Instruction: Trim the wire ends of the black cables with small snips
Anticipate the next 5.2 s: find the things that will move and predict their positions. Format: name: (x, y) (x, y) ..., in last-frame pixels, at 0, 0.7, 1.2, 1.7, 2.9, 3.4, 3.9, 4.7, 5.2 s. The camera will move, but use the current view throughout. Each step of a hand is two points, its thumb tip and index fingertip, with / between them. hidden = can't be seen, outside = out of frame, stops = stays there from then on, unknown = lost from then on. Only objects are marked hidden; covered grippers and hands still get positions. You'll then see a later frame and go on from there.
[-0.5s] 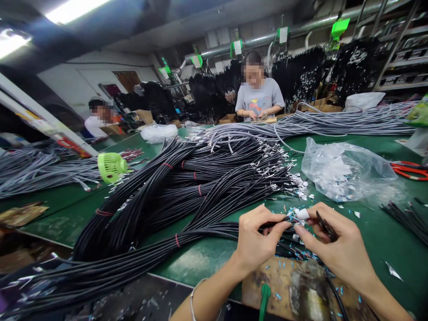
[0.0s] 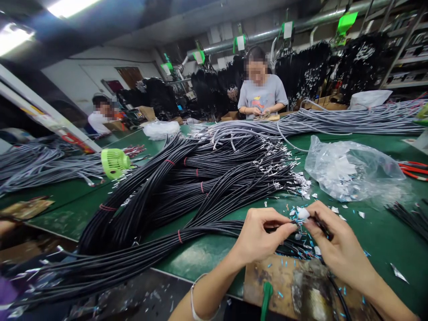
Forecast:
small dark snips: (323, 227) (330, 238) (323, 218) (331, 237) (317, 243) (334, 229) (332, 223) (322, 235) (335, 226)
black cable with stripped end: (273, 226) (282, 228) (278, 228) (273, 228) (273, 224) (276, 227) (275, 224) (279, 227) (285, 227)
left hand: (295, 226)/(296, 227) (286, 222)/(290, 225) (293, 225)/(291, 229) (292, 224)/(290, 230) (289, 220)/(291, 225) (295, 225)/(290, 231) (294, 226)/(290, 229) (287, 220)/(287, 227) (288, 226)/(291, 229)
right hand: (307, 222)/(303, 225) (305, 227)/(306, 227) (299, 222)/(302, 232) (304, 228)/(306, 235) (306, 236)/(299, 233) (302, 224)/(302, 229) (305, 219)/(301, 228) (299, 226)/(298, 230) (305, 222)/(302, 223)

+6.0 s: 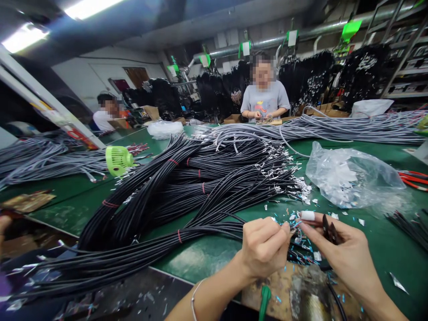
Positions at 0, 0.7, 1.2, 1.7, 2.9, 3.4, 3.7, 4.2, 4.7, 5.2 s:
small dark snips: (330, 231) (331, 231) (332, 228) (337, 236) (328, 243) (324, 245) (325, 245) (328, 242) stops
black cable with stripped end: (291, 227) (291, 228) (291, 229) (280, 230) (277, 231) (276, 235) (276, 235) (274, 225) stops
left hand: (288, 229)/(291, 235) (288, 229)/(291, 235) (288, 228)/(289, 235) (289, 226)/(293, 222) (285, 231)/(290, 226) (285, 229)/(290, 227) (285, 229)/(291, 227) (287, 224)/(287, 225) (284, 221)/(289, 237) (288, 223)/(288, 229)
right hand: (302, 227)/(301, 218) (302, 227)/(301, 218) (301, 225)/(300, 214) (309, 227)/(308, 213) (304, 234)/(294, 224) (299, 233)/(289, 225) (299, 233)/(290, 225) (305, 231)/(298, 223) stops

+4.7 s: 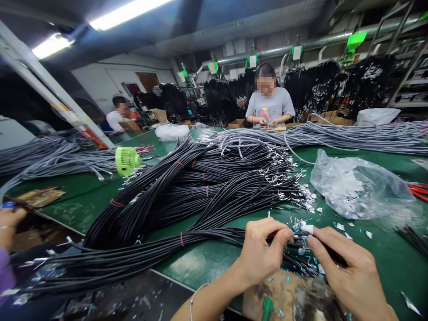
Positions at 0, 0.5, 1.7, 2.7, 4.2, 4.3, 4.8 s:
small dark snips: (334, 255) (335, 255) (337, 253) (357, 227) (338, 247) (335, 248) (332, 250)
left hand: (288, 230)/(293, 246) (292, 232)/(292, 238) (287, 226)/(291, 245) (291, 228)/(295, 248) (295, 234)/(293, 239) stops
right hand: (310, 240)/(304, 233) (309, 241)/(303, 235) (310, 239)/(305, 233) (333, 221)/(330, 222) (309, 238)/(312, 224) (309, 239)/(313, 224) (306, 238)/(308, 216)

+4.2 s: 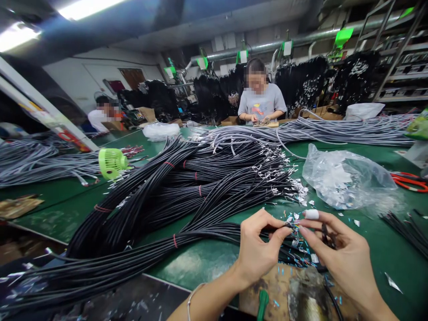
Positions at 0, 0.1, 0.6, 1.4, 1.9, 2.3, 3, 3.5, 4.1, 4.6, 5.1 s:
small dark snips: (328, 237) (326, 238) (323, 240) (326, 212) (322, 212) (314, 201) (310, 222) (293, 219) (310, 226) (314, 229) (312, 231)
black cable with stripped end: hidden hidden hidden hidden hidden (270, 210) (263, 217) (263, 218) (271, 222) (269, 220) (277, 219)
left hand: (288, 227)/(286, 233) (288, 228)/(284, 233) (290, 226)/(285, 232) (272, 216)/(273, 215) (253, 209)/(253, 206) (277, 214)/(277, 212) (271, 214)/(273, 216) (273, 215)/(273, 219) (275, 220)/(278, 226) (277, 219)/(278, 221) (274, 218)/(281, 227)
right hand: (301, 230)/(304, 216) (301, 231)/(304, 216) (298, 230)/(300, 209) (317, 210)/(315, 198) (310, 205)/(310, 219) (299, 197)/(300, 208) (286, 217)/(294, 214) (286, 222)/(290, 213) (287, 220)/(287, 210) (289, 221)/(287, 209) (292, 221)/(291, 210)

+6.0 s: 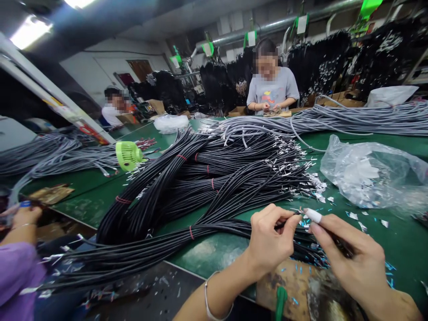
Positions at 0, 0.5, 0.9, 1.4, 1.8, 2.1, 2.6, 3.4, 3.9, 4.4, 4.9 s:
small dark snips: (341, 244) (340, 241) (338, 237) (334, 234) (330, 233) (334, 236) (342, 233) (331, 235) (337, 245) (345, 224) (338, 239)
black cable with stripped end: (284, 222) (279, 217) (284, 221) (289, 221) (289, 215) (291, 218) (291, 221) (295, 225) (294, 226) (289, 215) (287, 221)
left hand: (296, 216)/(297, 222) (291, 208)/(296, 226) (298, 216)/(301, 227) (302, 215)/(297, 239) (294, 206)/(280, 229) (295, 210)/(280, 233) (297, 213)/(291, 237) (296, 218)/(302, 227) (301, 215)/(284, 237) (302, 215)/(306, 216) (304, 222)/(302, 226)
right hand: (313, 228)/(305, 222) (312, 225)/(305, 214) (309, 223)/(305, 217) (311, 221)/(305, 218) (312, 223)/(300, 213) (310, 225)/(299, 223) (318, 221)/(309, 220) (320, 230)/(312, 230) (315, 229)/(309, 232) (323, 214)/(328, 207) (325, 229)/(313, 221)

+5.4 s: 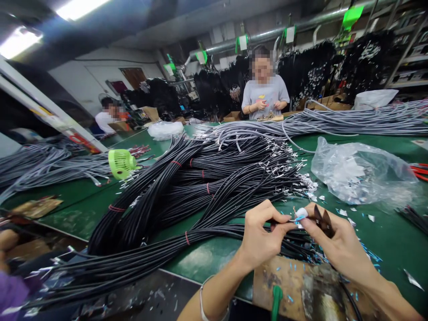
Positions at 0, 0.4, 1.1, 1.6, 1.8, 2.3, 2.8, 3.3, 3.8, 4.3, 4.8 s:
small dark snips: (324, 222) (326, 227) (323, 227) (325, 233) (326, 231) (327, 232) (323, 216) (374, 202) (335, 219) (327, 227) (330, 231)
black cable with stripped end: (277, 222) (286, 220) (274, 221) (276, 222) (275, 220) (271, 218) (280, 222) (279, 225) (280, 223) (274, 217) (275, 219)
left hand: (295, 222)/(290, 227) (283, 218)/(289, 228) (286, 217)/(282, 223) (284, 218)/(285, 225) (284, 215)/(284, 216) (284, 210)/(290, 229) (292, 219)/(294, 220) (290, 218)/(295, 236) (292, 220)/(295, 223) (286, 216)/(289, 216) (287, 217)/(289, 218)
right hand: (301, 219)/(300, 226) (301, 219)/(305, 229) (305, 218)/(294, 205) (300, 223)/(290, 218) (302, 221)/(294, 214) (305, 221)/(299, 217) (302, 217)/(304, 220) (338, 200)/(341, 200) (308, 216)/(308, 220) (305, 217)/(292, 212) (304, 218)/(296, 223)

